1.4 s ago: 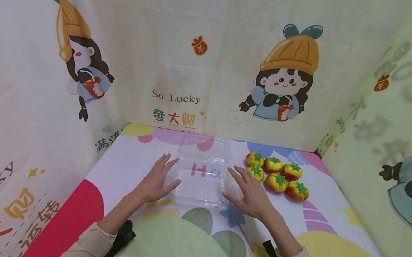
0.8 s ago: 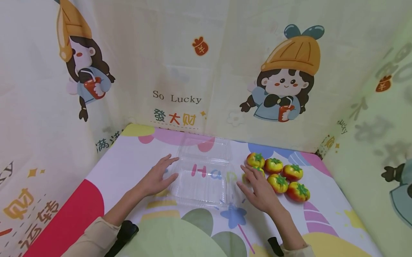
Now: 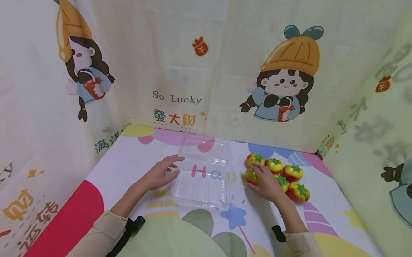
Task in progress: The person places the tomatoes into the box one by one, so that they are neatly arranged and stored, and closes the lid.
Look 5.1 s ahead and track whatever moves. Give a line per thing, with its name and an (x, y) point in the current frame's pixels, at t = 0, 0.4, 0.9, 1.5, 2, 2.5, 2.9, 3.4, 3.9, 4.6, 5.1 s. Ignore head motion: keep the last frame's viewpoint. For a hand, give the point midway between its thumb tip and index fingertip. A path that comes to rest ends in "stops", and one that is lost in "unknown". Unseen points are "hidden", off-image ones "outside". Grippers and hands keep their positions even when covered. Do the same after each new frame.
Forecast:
red and yellow tomato: (254, 176) (253, 175) (254, 176) (253, 177) (251, 174) (248, 169) (243, 167) (234, 164) (224, 163) (215, 166) (208, 168)
right hand: (248, 177) (248, 177) (248, 178) (249, 179) (247, 175) (244, 172) (239, 169) (230, 165) (221, 164) (211, 166) (203, 168)

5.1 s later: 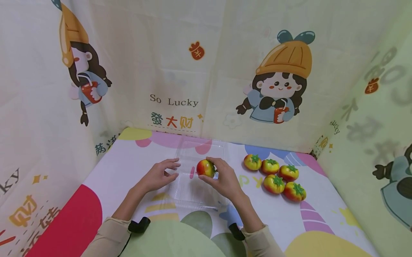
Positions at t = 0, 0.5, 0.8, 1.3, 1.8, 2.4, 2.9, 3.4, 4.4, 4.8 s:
red and yellow tomato: (206, 169) (200, 171) (195, 170) (192, 171) (189, 171) (186, 172) stops
right hand: (202, 169) (195, 170) (192, 170) (189, 171) (185, 170) (183, 171) (192, 170) (203, 169) (225, 168) (232, 167)

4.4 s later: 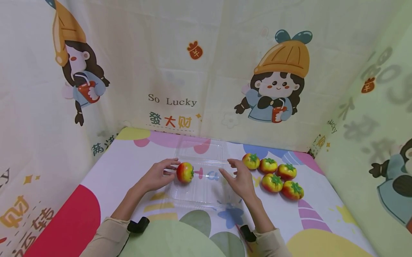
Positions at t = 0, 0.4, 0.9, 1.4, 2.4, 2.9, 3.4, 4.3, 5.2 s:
right hand: (224, 167) (230, 167) (237, 164) (243, 161) (247, 157) stops

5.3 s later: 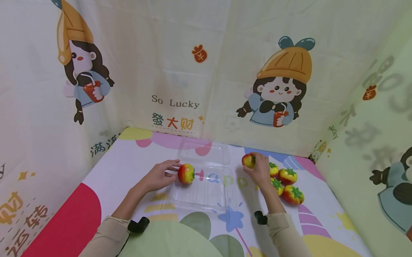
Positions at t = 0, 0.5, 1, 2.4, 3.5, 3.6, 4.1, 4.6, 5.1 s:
red and yellow tomato: (250, 161) (248, 161) (244, 161) (229, 169) (217, 175) (215, 175) (207, 180) (201, 182) (197, 184)
right hand: (248, 161) (246, 161) (242, 161) (226, 171) (214, 175) (212, 176) (203, 180) (197, 183) (193, 184)

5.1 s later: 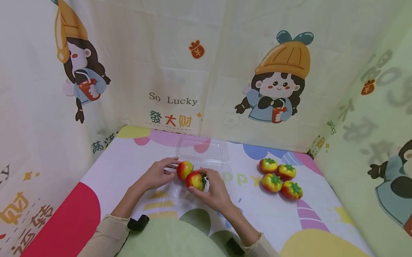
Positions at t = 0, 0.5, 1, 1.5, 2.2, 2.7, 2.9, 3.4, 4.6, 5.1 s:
red and yellow tomato: (196, 181) (191, 184) (187, 185) (183, 189) stops
right hand: (192, 182) (188, 183) (185, 184) (183, 187) (189, 183) (201, 178) (207, 176) (221, 171) (253, 162) (260, 163)

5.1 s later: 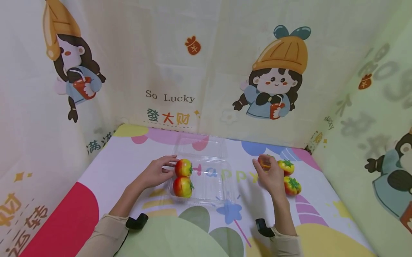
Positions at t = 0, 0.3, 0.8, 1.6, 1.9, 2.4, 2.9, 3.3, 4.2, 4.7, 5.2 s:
red and yellow tomato: (270, 180) (270, 180) (270, 180) (269, 179) (269, 178) (269, 177) (270, 176) (270, 171) (262, 168) (255, 166) (245, 166)
right hand: (259, 160) (265, 161) (268, 167) (267, 174) (267, 176) (267, 178) (268, 177) (268, 171) (260, 167) (253, 165) (242, 166)

